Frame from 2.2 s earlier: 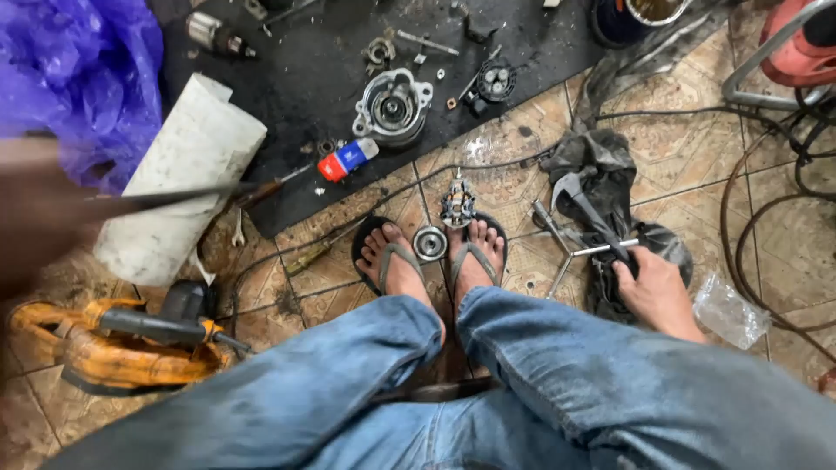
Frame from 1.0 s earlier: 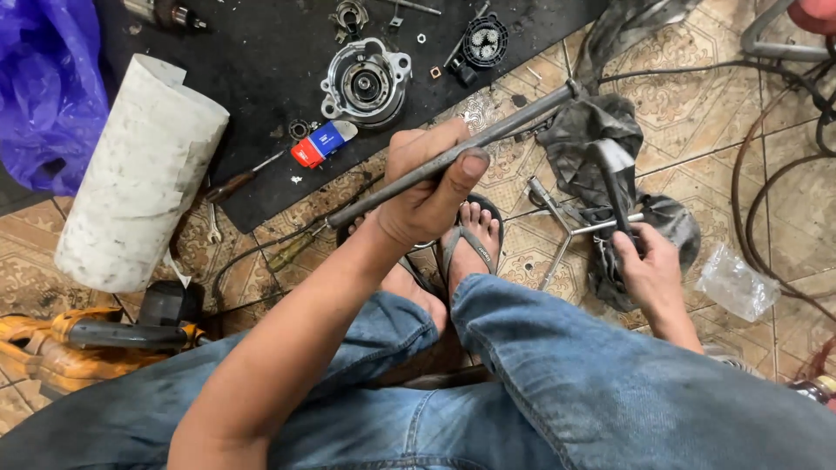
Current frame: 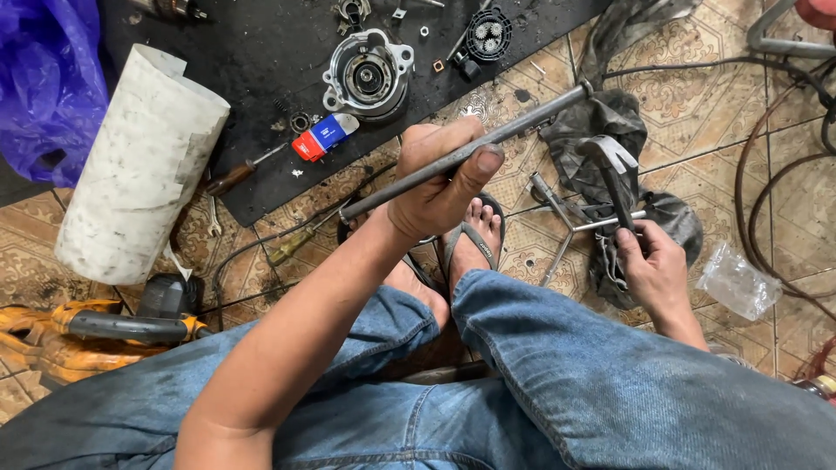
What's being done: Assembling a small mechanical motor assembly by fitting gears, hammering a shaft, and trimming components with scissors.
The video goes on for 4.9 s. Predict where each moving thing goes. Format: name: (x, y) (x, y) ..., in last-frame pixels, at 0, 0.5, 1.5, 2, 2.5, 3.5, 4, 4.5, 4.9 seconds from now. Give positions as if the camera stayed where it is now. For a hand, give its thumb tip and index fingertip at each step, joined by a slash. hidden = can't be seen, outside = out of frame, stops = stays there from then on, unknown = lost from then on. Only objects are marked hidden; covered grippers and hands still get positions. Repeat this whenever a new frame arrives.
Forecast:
metal T-handle wrench: (464, 153) (473, 160) (473, 176) (473, 176) (480, 174) (279, 216) (318, 240) (327, 244) (327, 244)
claw hammer: (617, 191) (660, 157) (618, 202) (618, 200) (628, 199) (589, 191) (623, 185) stops
black motor brush holder assembly: (433, 191) (433, 191) (433, 191) (433, 191) (433, 191) (433, 191) (412, 180) hidden hidden
left hand: (499, 154)/(481, 179) (510, 167)/(481, 187) (515, 180)/(504, 182) (518, 182)/(507, 180) (519, 182)/(511, 183) (304, 207)/(292, 233) (311, 259)/(304, 262) (438, 277)/(468, 173) (516, 281)/(531, 212)
right hand: (622, 233)/(617, 230) (657, 211)/(649, 230) (691, 213)/(683, 175) (685, 215)/(680, 174) (701, 216)/(697, 175) (590, 204)/(617, 203) (438, 175)/(444, 162) (634, 222)/(580, 136) (600, 259)/(561, 187)

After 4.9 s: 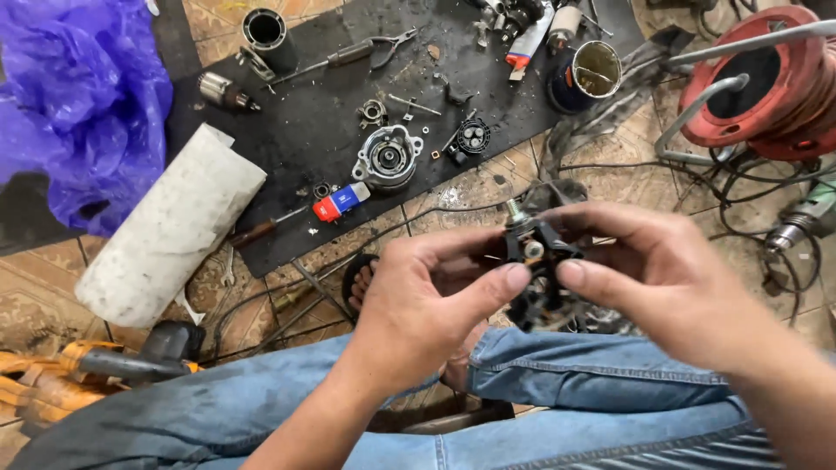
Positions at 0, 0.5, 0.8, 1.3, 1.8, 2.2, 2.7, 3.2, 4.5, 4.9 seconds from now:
black motor brush holder assembly: (542, 272) (526, 273) (537, 290) (530, 305) (531, 310) (536, 312) (542, 304) (511, 284) (515, 316) (518, 317)
left hand: (513, 286)/(518, 244) (497, 316)/(508, 251) (502, 335)/(515, 257) (494, 349)/(512, 264) (496, 349)/(508, 271) (501, 343)/(513, 275) (506, 340)/(518, 259) (483, 280)/(492, 245) (499, 312)/(518, 263) (505, 314)/(523, 266)
right hand: (565, 280)/(534, 232) (527, 317)/(518, 251) (531, 334)/(535, 263) (532, 341)/(538, 275) (538, 344)/(533, 280) (546, 341)/(530, 289) (544, 331)/(534, 277) (558, 263)/(527, 233) (513, 305)/(509, 284) (511, 300)/(514, 272)

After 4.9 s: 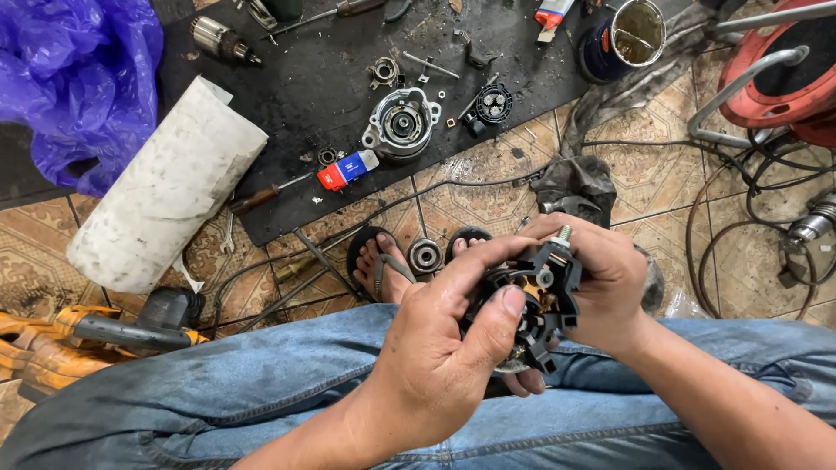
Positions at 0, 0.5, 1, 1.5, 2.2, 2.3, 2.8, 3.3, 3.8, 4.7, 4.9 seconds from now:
black motor brush holder assembly: (529, 305) (528, 306) (532, 306) (523, 301) (527, 303) (526, 303) (521, 297) (518, 268) (509, 252) (403, 233) (413, 233)
left hand: (513, 301)/(534, 249) (513, 306)/(535, 249) (517, 307)/(534, 249) (507, 298)/(528, 246) (510, 303)/(530, 249) (510, 304)/(532, 249) (509, 289)/(532, 232) (488, 268)/(515, 217) (479, 267)/(502, 203) (419, 266)/(378, 181) (424, 268)/(393, 183)
right hand: (516, 284)/(522, 255) (516, 297)/(514, 269) (514, 294)/(522, 263) (516, 295)/(515, 253) (517, 296)/(519, 260) (519, 294)/(519, 259) (516, 304)/(522, 261) (570, 254)/(541, 208) (548, 257)/(543, 238) (560, 240)/(560, 236) (551, 248)/(553, 243)

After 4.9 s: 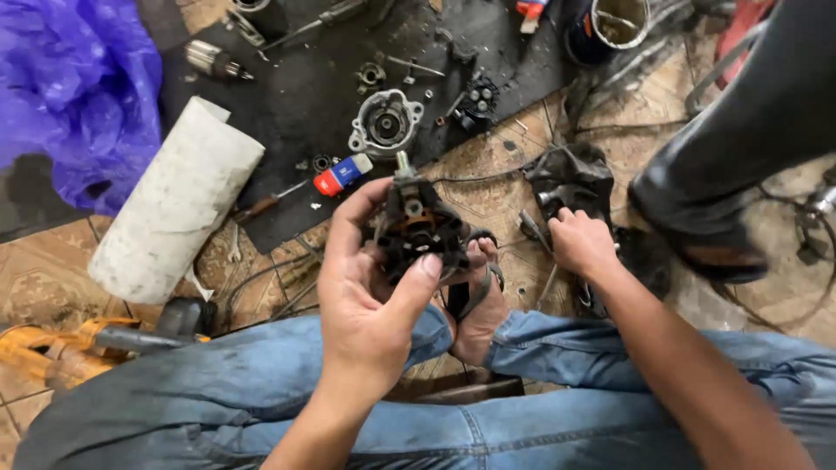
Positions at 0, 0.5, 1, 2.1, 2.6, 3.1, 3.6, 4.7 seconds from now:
black motor brush holder assembly: (419, 232) (410, 244) (424, 260) (429, 285) (428, 286) (450, 289) (462, 294) (449, 304)
black-handled scissors: hidden hidden (621, 226) (560, 296) (585, 326) (559, 312) (543, 254) (539, 304)
left hand: (432, 266)/(397, 185) (398, 280)/(372, 202) (396, 277)/(380, 223) (407, 270)/(423, 237) (410, 271)/(427, 237) (422, 256)/(465, 249) (436, 262)/(479, 269) (426, 250)/(480, 268)
right hand: (561, 240)/(563, 235) (569, 233)/(573, 224) (601, 243)/(628, 206) (504, 297)/(510, 288) (526, 306)/(538, 296) (491, 293)/(501, 280) (508, 276)/(500, 258) (475, 316)/(479, 301)

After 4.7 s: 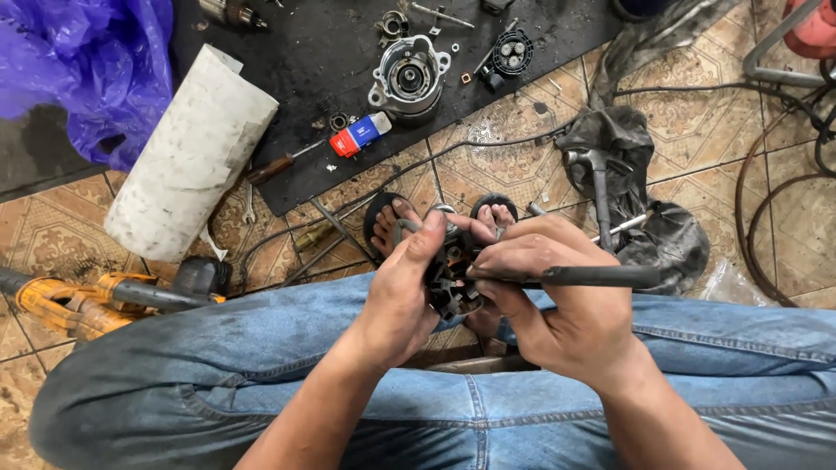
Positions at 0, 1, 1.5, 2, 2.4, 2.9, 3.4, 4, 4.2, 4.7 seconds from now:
black motor brush holder assembly: (453, 273) (442, 227) (427, 221) (421, 227) (437, 230) (449, 237) (440, 231) (450, 158) (452, 153) (458, 158)
black-handled scissors: (549, 275) (561, 289) (543, 281) (604, 243) (577, 263) (557, 228) (575, 249) (577, 162) (581, 157) (569, 166)
left hand: (431, 215)/(488, 237) (383, 174)/(446, 183) (361, 192)/(423, 183) (360, 195)/(426, 181) (380, 205)/(441, 185) (406, 186)/(462, 195) (387, 181)/(453, 191) (400, 95)/(473, 117) stops
right hand: (480, 286)/(483, 270) (492, 276)/(498, 261) (477, 260)/(487, 250) (540, 237)/(550, 219) (523, 250)/(540, 241) (524, 237)/(521, 221) (536, 246)/(541, 240) (554, 167)/(550, 161) (557, 164)/(554, 157) (554, 172)/(544, 163)

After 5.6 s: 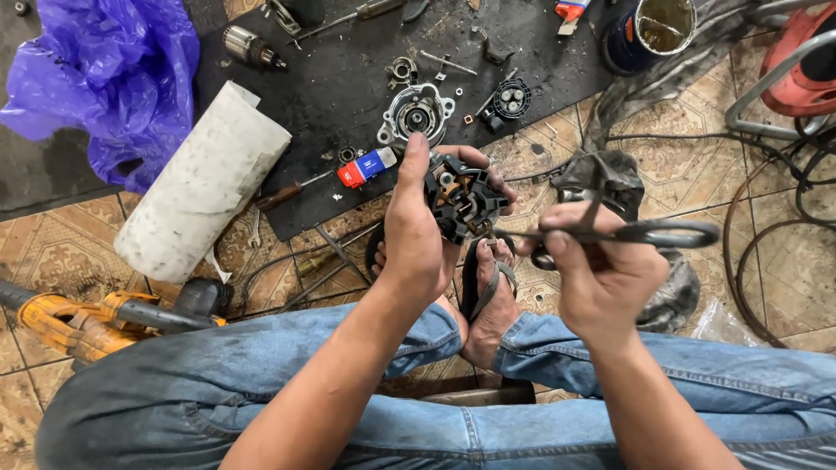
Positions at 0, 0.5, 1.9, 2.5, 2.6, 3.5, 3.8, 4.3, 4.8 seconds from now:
black motor brush holder assembly: (464, 200) (472, 207) (479, 215) (486, 220) (490, 221) (495, 236) (488, 228) (489, 224) (495, 229)
black-handled scissors: (584, 234) (552, 212) (560, 199) (563, 205) (559, 206) (564, 209) (571, 205) (560, 214) (562, 209)
left hand: (411, 139)/(476, 161) (427, 139)/(492, 172) (449, 151)/(503, 189) (463, 160)/(514, 196) (466, 164)/(516, 199) (484, 168)/(522, 217) (466, 163)/(513, 208) (462, 158)/(516, 197) (479, 165)/(525, 205)
right hand: (549, 235)/(554, 221) (542, 220)/(535, 212) (558, 190)/(546, 197) (557, 197)/(548, 203) (556, 197)/(545, 201) (547, 205)/(559, 223) (549, 203)/(554, 212) (539, 211)/(541, 224) (553, 206)/(551, 212)

